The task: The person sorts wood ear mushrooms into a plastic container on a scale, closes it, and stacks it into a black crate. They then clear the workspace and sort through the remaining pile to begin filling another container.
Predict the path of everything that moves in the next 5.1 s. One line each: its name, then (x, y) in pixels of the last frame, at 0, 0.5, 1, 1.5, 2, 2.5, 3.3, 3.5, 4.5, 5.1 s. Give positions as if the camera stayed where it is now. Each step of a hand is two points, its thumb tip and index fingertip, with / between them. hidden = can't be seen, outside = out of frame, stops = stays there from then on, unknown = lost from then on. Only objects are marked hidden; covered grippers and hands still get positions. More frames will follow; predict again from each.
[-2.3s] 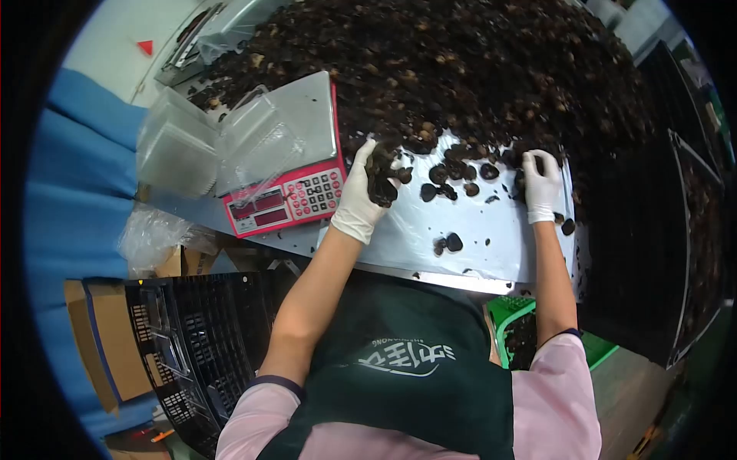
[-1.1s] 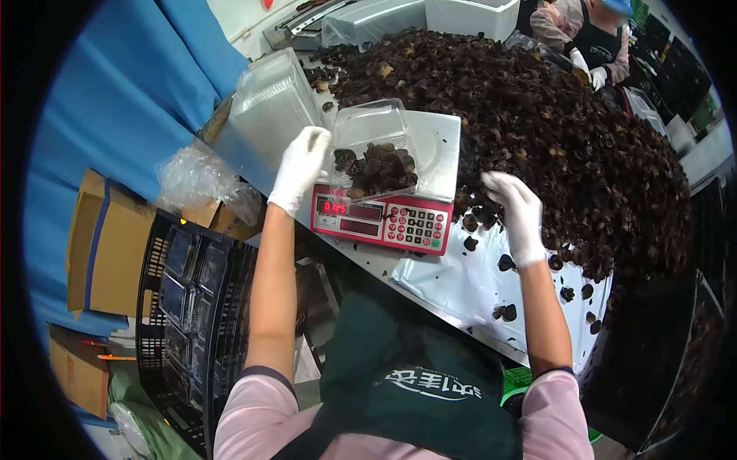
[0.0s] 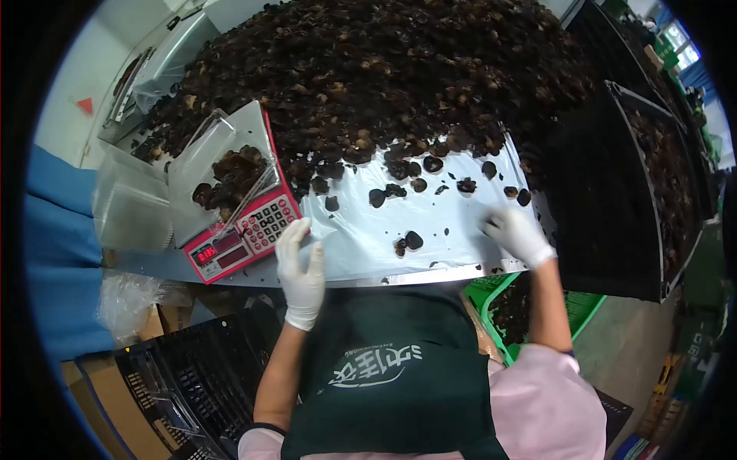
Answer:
small clump of wood ear mushrooms: (409, 243) (409, 243) (409, 243) (409, 243) (408, 242) (401, 225) (195, 187) hidden hidden hidden
left hand: (318, 244)/(306, 222) (345, 242)/(338, 223) (347, 240)/(339, 225) (346, 240)/(340, 227) (348, 241)/(340, 228) (349, 242)/(341, 230) (348, 243)/(340, 230) (348, 244)/(339, 230) (348, 243)/(341, 232) (251, 263)/(245, 255)
right hand: (486, 229)/(483, 222) (509, 195)/(508, 179) (414, 185)/(411, 169) (393, 194)/(392, 183) (409, 234)/(401, 220) (392, 235)/(392, 228) (181, 187)/(181, 176) (248, 136)/(249, 134) (355, 188)/(350, 179) (225, 116)/(228, 110)

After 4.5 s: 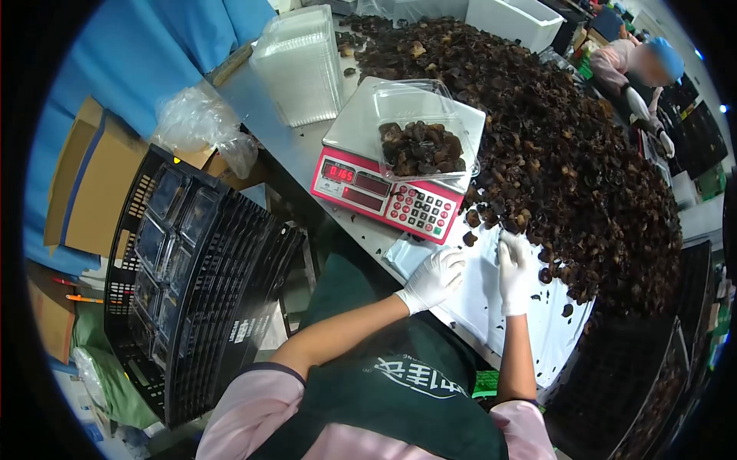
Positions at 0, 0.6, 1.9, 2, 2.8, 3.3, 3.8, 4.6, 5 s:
clear plastic clamshell container: (420, 135) (420, 135) (416, 152) (364, 147) hidden hidden hidden hidden hidden
clear plastic clamshell container: hidden hidden hidden hidden hidden hidden hidden (291, 34) outside
handful of dark wood ear mushrooms: (421, 148) (421, 148) (412, 154) (361, 152) hidden hidden hidden hidden hidden
left hand: (460, 277)/(464, 267) (389, 225)/(390, 214) (363, 191)/(360, 182) (282, 203)/(277, 187) (126, 281)/(136, 274) (205, 83)/(202, 67) (266, 51)/(264, 46) (262, 33)/(263, 37) (267, 1)/outside
right hand: (501, 248)/(504, 239) (466, 103)/(466, 99) (461, 194)/(464, 201) (416, 232)/(416, 216) (389, 234)/(385, 223) (613, 238)/(575, 217) (545, 190)/(560, 173) (525, 318)/(543, 302) (517, 291)/(532, 277)

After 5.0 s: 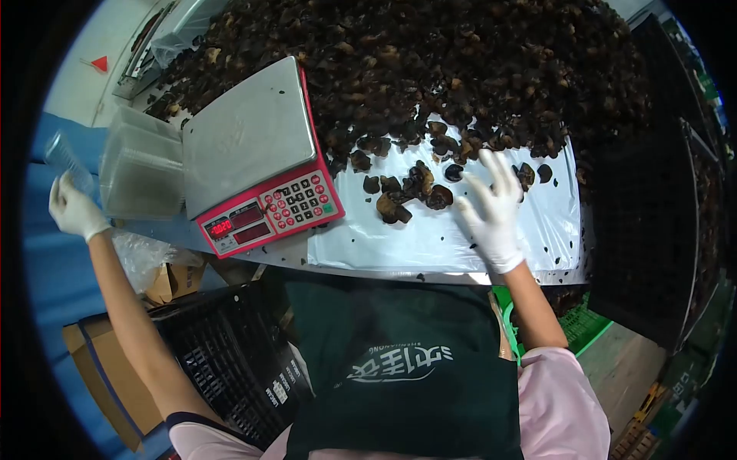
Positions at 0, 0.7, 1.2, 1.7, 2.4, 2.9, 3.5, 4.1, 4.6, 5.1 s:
clear plastic clamshell container: (69, 163) (248, 122) stops
left hand: (68, 181)/(67, 178) (370, 221)/(371, 198) (405, 216)/(390, 181) (405, 214)/(392, 182) (411, 213)/(386, 181) unknown
right hand: (460, 202)/(465, 177) (428, 194)/(437, 183) (577, 286)/(586, 266) (518, 156)/(521, 142) (441, 155)/(447, 155) (570, 323)/(582, 312) (467, 103)/(483, 74) (478, 193)/(479, 174) (395, 231)/(388, 190) (520, 204)/(547, 171)

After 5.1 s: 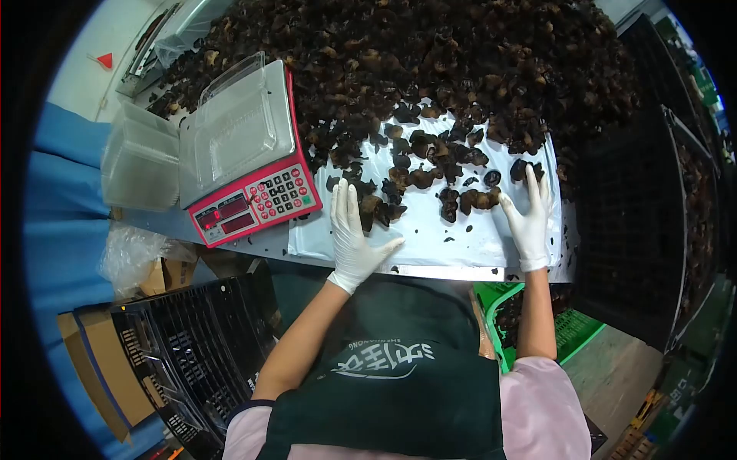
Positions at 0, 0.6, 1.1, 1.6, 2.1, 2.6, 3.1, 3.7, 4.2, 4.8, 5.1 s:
heap of dark wood ear mushrooms: hidden hidden hidden hidden (424, 207) (434, 176) (423, 176) (431, 169) (363, 112) (230, 131) (228, 140)
right hand: (495, 199)/(523, 166) (440, 141)/(450, 114) (393, 156)/(394, 139) (414, 222)/(394, 178) (458, 259)/(493, 194) (453, 222)/(489, 158) (435, 211)/(485, 140) (436, 194)/(437, 136) (364, 128)/(346, 85) (251, 102)/(232, 86) (349, 116)/(336, 93)

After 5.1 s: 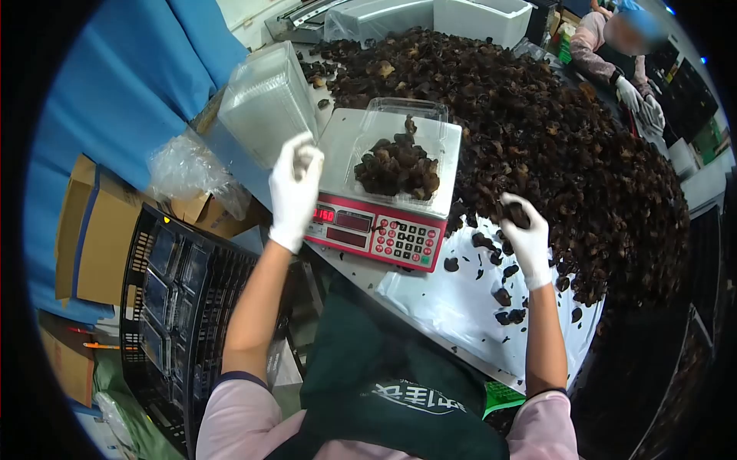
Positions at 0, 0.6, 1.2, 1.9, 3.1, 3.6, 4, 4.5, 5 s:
clear plastic clamshell container: (401, 153) (401, 153) (401, 153) (401, 153) (401, 153) (400, 158) (391, 171) (387, 189) (226, 280)
heap of dark wood ear mushrooms: (397, 168) (397, 168) (397, 168) (397, 168) (397, 168) (397, 168) (393, 165) (387, 186) (238, 282)
left hand: (329, 163)/(320, 141) (484, 313)/(491, 283) (489, 272)/(496, 261) (373, 140)/(378, 128) (317, 160)/(315, 149) (349, 182)/(344, 171) (325, 181)/(346, 188) (337, 229)/(331, 222) (168, 290)/(174, 276)
right hand: (504, 221)/(504, 197) (517, 245)/(520, 236) (443, 153)/(443, 138) (511, 253)/(504, 242) (485, 182)/(480, 178) (450, 100)/(462, 96) (447, 178)/(446, 170) (439, 220)/(437, 221) (395, 289)/(388, 280)

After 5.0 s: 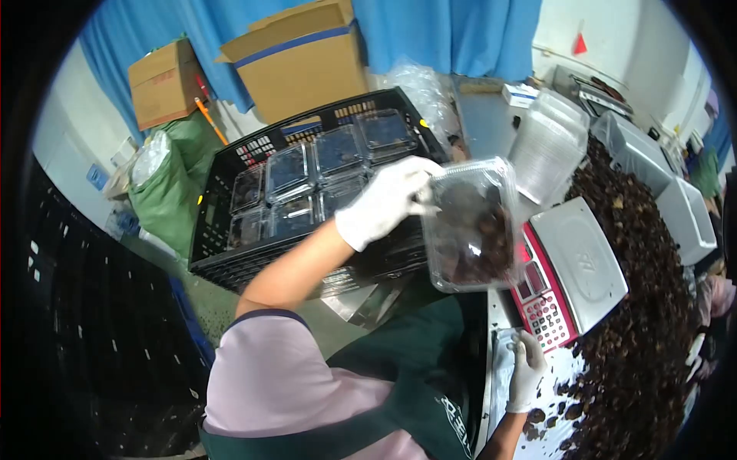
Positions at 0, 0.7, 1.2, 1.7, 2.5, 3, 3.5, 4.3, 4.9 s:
clear plastic clamshell container: (471, 225) (247, 185) hidden hidden hidden hidden hidden hidden hidden
clear plastic clamshell container: hidden hidden hidden (566, 131) (605, 284) stops
heap of dark wood ear mushrooms: (474, 236) (247, 189) hidden hidden hidden hidden hidden hidden hidden
left hand: (428, 177)/(438, 174) (244, 164)/(247, 162) (494, 108)/(496, 102) (543, 119)/(541, 120) (580, 329)/(593, 330) (529, 406)/(558, 381) (516, 420)/(561, 386) (463, 443)/(473, 454) (455, 434)/(462, 443)
right hand: (520, 344)/(521, 334) (525, 362)/(525, 355) (515, 362)/(519, 359) (516, 361)/(517, 361) (527, 419)/(547, 418) (626, 377)/(642, 381) (524, 422)/(549, 408) (527, 457)/(552, 458) (565, 416)/(582, 413)

